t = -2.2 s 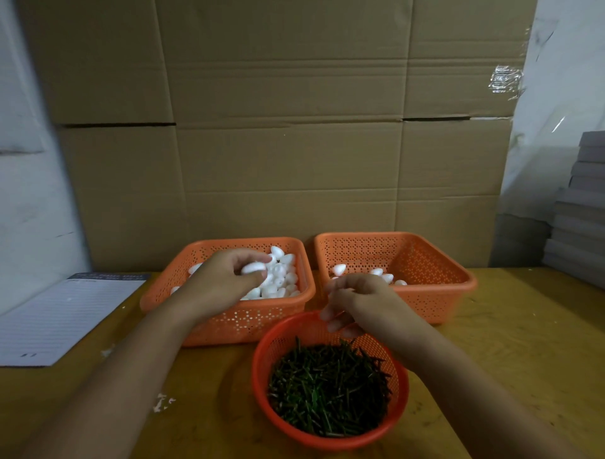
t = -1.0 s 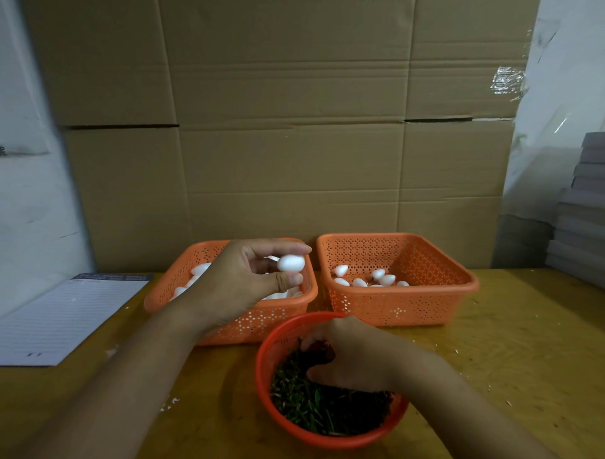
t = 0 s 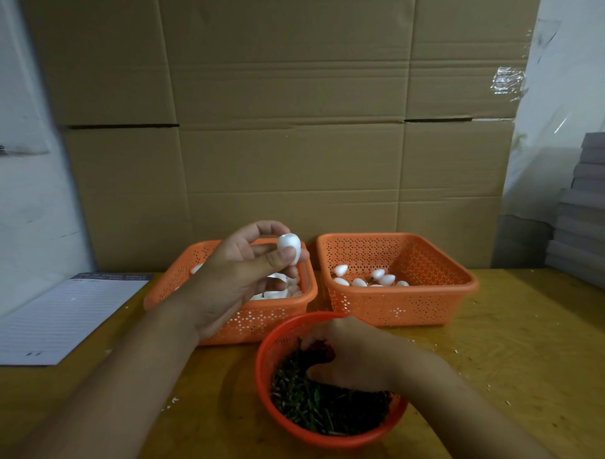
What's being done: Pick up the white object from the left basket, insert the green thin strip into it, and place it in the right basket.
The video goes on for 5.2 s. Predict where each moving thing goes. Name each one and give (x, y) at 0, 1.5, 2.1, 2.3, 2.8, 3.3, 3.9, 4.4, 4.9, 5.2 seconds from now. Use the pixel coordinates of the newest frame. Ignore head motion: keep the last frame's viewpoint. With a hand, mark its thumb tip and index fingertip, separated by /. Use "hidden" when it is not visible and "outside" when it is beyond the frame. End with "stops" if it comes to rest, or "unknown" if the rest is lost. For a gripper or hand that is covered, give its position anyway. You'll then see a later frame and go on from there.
white foam bud: (289, 247) (284, 221) (285, 224) (296, 240) (294, 242) (296, 247) (290, 244) (287, 243) (290, 248) (290, 251)
thin green stem: hidden hidden hidden hidden (309, 354) (313, 343) (326, 270) (336, 269) (330, 258) (322, 252)
left hand: (297, 250)/(295, 235) (274, 207)/(301, 212) (301, 243)/(289, 208) (314, 265)/(306, 230) (312, 263)/(305, 230) (305, 260)/(307, 238) (305, 256)/(302, 235) (298, 253)/(299, 232) (301, 260)/(303, 237) (303, 264)/(294, 239)
right hand: (306, 367)/(295, 341) (305, 367)/(295, 341) (306, 367)/(293, 340) (307, 367)/(294, 341) (311, 348)/(302, 349) (313, 342)/(306, 348) (328, 278)/(306, 261) (332, 264)/(331, 262) (335, 267)/(316, 253) (333, 260)/(324, 257)

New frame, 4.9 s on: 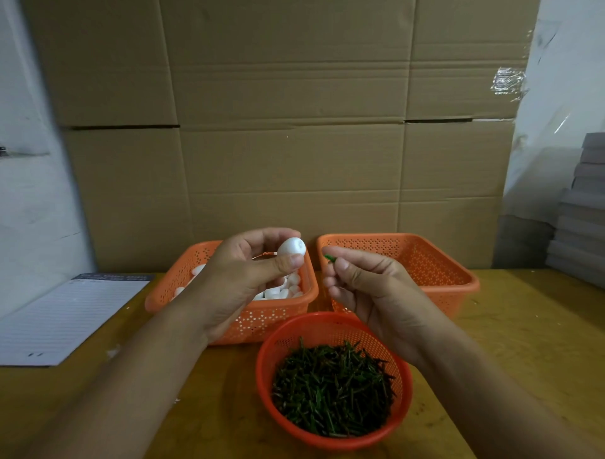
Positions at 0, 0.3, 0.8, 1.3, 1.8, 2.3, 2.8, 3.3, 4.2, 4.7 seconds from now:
white foam bud: (291, 249) (291, 251) (294, 256) (300, 264) (302, 270) (318, 257) (314, 257) stops
thin green stem: (331, 258) (324, 252) (317, 260) (318, 268) (318, 273) stops
left hand: (302, 260)/(304, 237) (304, 265)/(295, 239) (309, 276)/(301, 247) (313, 283)/(309, 256) (313, 289)/(307, 261) (313, 269)/(305, 234) (318, 264)/(310, 243) (310, 259)/(309, 238) (311, 263)/(313, 240) (313, 264)/(308, 242)
right hand: (336, 268)/(317, 254) (334, 261)/(325, 257) (329, 264)/(323, 269) (326, 268)/(322, 276) (322, 272)/(319, 281) (315, 278)/(310, 287) (312, 278)/(308, 288) (315, 273)/(306, 285) stops

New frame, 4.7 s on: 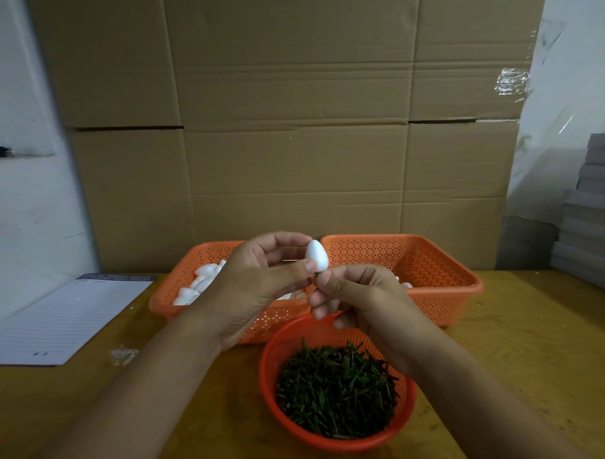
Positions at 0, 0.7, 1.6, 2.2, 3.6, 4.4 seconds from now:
white foam bud: (317, 256) (390, 260) hidden hidden hidden hidden
white foam bud: hidden hidden hidden (269, 259) (303, 252) (298, 242)
left hand: (317, 265)/(312, 243) (257, 281)/(248, 309) (269, 286)/(253, 317) (283, 262)/(278, 245) (312, 257)/(314, 235) (310, 248)/(305, 244)
right hand: (318, 275)/(311, 288) (383, 271)/(375, 273) (358, 276)/(347, 265) (350, 281)/(340, 270) (349, 285)/(339, 272) (348, 286)/(339, 272)

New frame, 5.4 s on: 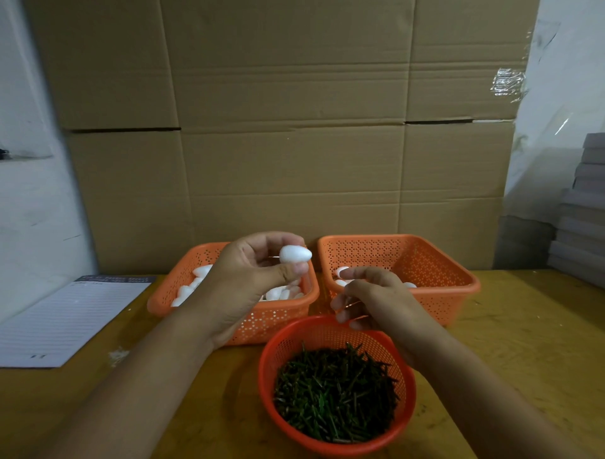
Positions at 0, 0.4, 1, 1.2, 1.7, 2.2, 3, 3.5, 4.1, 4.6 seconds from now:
white foam bud: (295, 255) (290, 244) (292, 246) (290, 246) (287, 247) (286, 248) (306, 262) (309, 266) (306, 260) (312, 257)
thin green stem: hidden hidden hidden hidden (324, 278) (316, 269) (313, 278) (314, 280) (312, 274) (318, 274)
left hand: (308, 268)/(307, 245) (289, 233)/(307, 245) (287, 234)/(301, 250) (287, 232)/(298, 251) (284, 234)/(298, 250) (281, 234)/(299, 246) (304, 252)/(316, 260) (309, 259)/(318, 265) (307, 251)/(315, 260) (303, 249)/(313, 246)
right hand: (345, 287)/(336, 275) (314, 359)/(300, 343) (320, 345)/(313, 344) (316, 317)/(311, 311) (320, 291)/(319, 264) (319, 279)/(313, 270) (314, 284)/(337, 276) (315, 284)/(338, 279) (313, 276)/(310, 281) (320, 275)/(314, 285)

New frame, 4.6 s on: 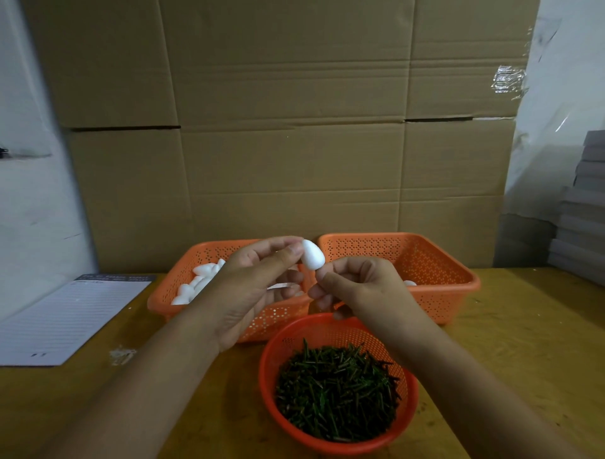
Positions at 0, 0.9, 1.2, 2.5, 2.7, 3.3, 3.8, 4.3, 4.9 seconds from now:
white foam bud: (312, 255) (312, 262) (308, 255) (320, 244) (322, 245) (379, 259) hidden hidden hidden
thin green stem: (318, 272) (315, 271) (314, 271) (324, 262) (326, 263) (379, 268) hidden hidden hidden
left hand: (303, 247)/(313, 243) (309, 268)/(313, 252) (303, 261)/(306, 245) (271, 234)/(282, 235) (265, 238)/(275, 237) (255, 278)/(248, 300) (263, 282)/(242, 309) (263, 280)/(251, 305) (257, 281)/(237, 316)
right hand: (320, 273)/(314, 283) (315, 280)/(306, 293) (315, 273)/(307, 288) (326, 265)/(315, 276) (328, 264)/(317, 275) (376, 273)/(365, 275) (374, 268)/(363, 266) (356, 279)/(346, 267) (354, 280)/(344, 269)

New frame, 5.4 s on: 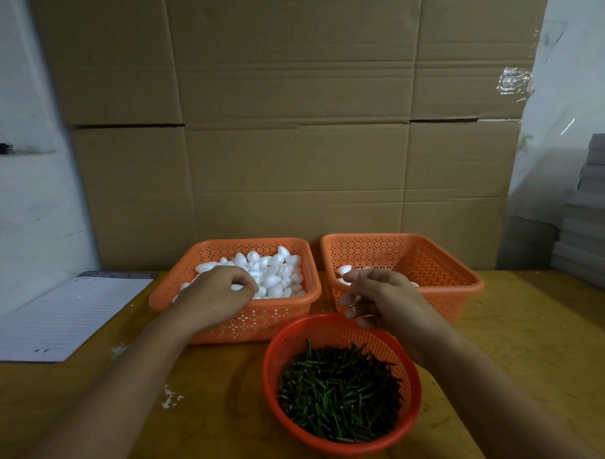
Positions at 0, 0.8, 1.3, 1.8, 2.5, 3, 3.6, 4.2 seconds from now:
white foam bud: (237, 287) (275, 269) (275, 269) (278, 267) (283, 256) (283, 264) (283, 255) (290, 262)
thin green stem: hidden hidden hidden (313, 330) (320, 278) (314, 299) stops
left hand: (254, 284)/(261, 294) (286, 271)/(281, 254) (287, 270)/(283, 256) (288, 273)/(283, 255) (281, 244)/(292, 248) (291, 274)/(297, 247) (280, 240)/(296, 253) (291, 255)/(297, 247)
right hand: (350, 286)/(340, 278) (325, 376)/(312, 374) (337, 368)/(312, 362) (322, 327)/(311, 339) (317, 288)/(317, 287) (317, 302)/(310, 301) stops

